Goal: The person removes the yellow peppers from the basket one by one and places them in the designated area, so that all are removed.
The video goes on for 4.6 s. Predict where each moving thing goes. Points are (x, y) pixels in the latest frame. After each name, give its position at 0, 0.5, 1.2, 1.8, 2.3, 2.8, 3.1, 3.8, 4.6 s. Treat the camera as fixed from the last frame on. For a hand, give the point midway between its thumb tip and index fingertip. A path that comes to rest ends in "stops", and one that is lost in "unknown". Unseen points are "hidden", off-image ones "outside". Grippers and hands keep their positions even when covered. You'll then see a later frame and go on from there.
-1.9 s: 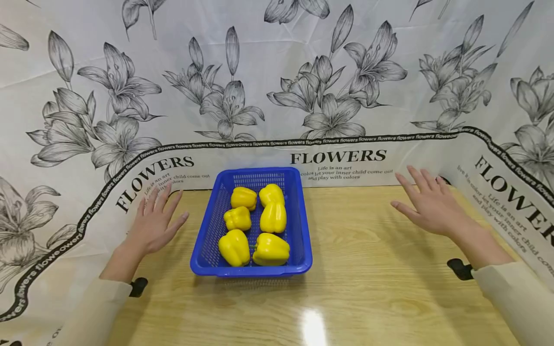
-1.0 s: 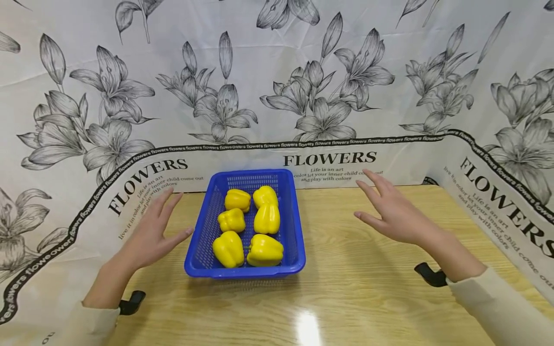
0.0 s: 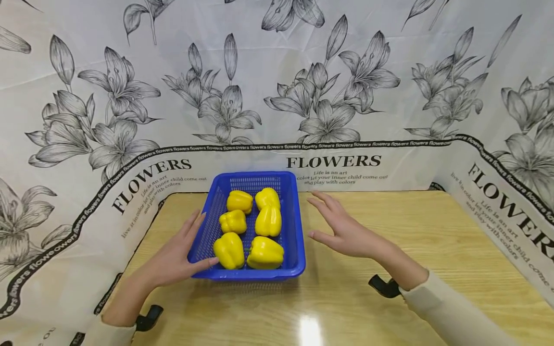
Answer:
yellow bell pepper: (265, 253) (265, 253) (265, 253) (263, 252) (259, 251) (256, 241) (257, 235) (278, 215) (303, 201)
right hand: (316, 214) (291, 228) (274, 241) (269, 249) (266, 248) (266, 234) (270, 227) (292, 207) (318, 193)

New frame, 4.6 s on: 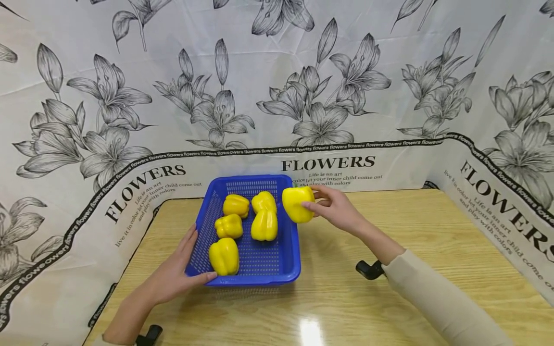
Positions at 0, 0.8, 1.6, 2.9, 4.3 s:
yellow bell pepper: (299, 204) (318, 196) (316, 201) stops
right hand: (313, 195) (331, 188) (329, 192) (333, 194) (329, 202)

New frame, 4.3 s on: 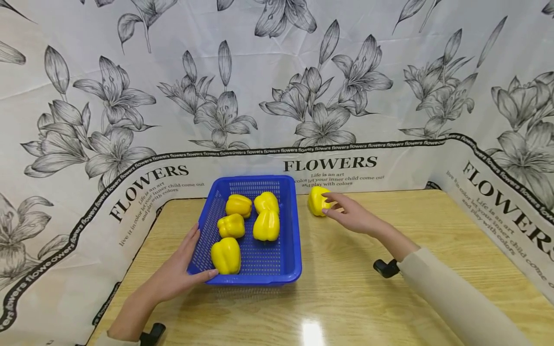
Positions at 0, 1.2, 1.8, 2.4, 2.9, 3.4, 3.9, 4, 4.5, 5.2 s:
yellow bell pepper: (226, 256) (226, 256) (226, 256) (226, 256) (224, 256) (223, 256) (221, 258) (221, 259) (219, 254) (227, 241)
right hand: (331, 202) (283, 231) (256, 246) (240, 249) (231, 249) (230, 251) (229, 254) (228, 253) (224, 245) (234, 232)

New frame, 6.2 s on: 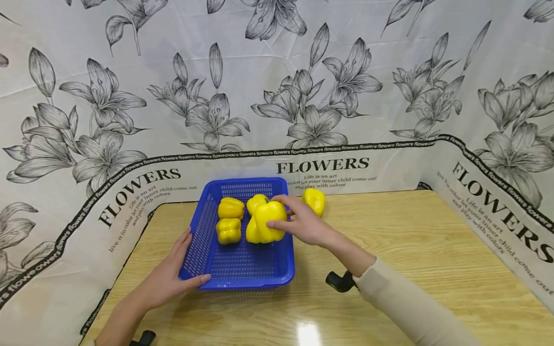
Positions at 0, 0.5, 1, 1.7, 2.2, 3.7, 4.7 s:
yellow bell pepper: (271, 221) (293, 214) (316, 203) (339, 192) (341, 197) stops
right hand: (277, 211) (298, 205) (324, 194) (347, 182) (351, 187) (357, 189) (281, 187)

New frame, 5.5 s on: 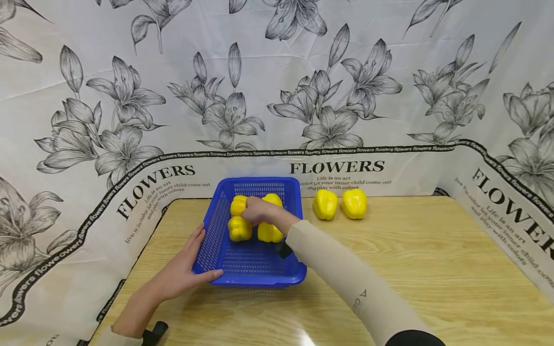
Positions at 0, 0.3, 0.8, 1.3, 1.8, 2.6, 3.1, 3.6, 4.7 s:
yellow bell pepper: (239, 228) (231, 238) (230, 241) (232, 224) (247, 213) (286, 207) (304, 208) (336, 208) (387, 198)
right hand: (252, 215) (242, 229) (238, 233) (242, 213) (254, 207) (294, 197) (312, 198) (348, 200) (401, 189)

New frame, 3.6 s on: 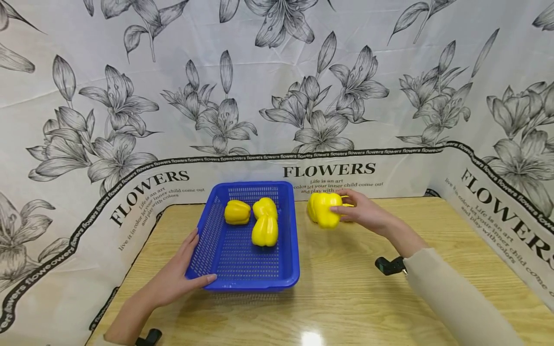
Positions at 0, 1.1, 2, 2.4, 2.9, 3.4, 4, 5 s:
yellow bell pepper: (327, 210) (377, 200) stops
right hand: (339, 202) (392, 190) unknown

